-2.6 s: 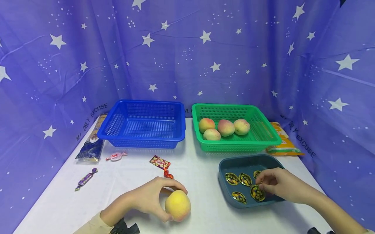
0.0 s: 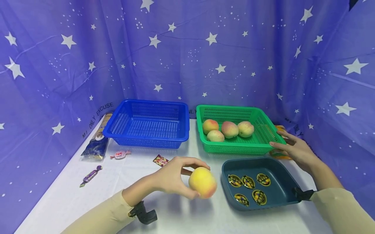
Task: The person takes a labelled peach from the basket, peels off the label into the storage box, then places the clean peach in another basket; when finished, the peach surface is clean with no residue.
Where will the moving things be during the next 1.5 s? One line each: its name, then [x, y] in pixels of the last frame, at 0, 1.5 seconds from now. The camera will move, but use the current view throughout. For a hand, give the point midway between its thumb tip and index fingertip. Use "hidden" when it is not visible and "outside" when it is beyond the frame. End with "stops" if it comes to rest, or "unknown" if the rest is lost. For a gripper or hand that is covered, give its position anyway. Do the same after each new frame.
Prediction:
yellow peach: [203, 182] [241, 132]
left hand: [212, 182] [252, 132]

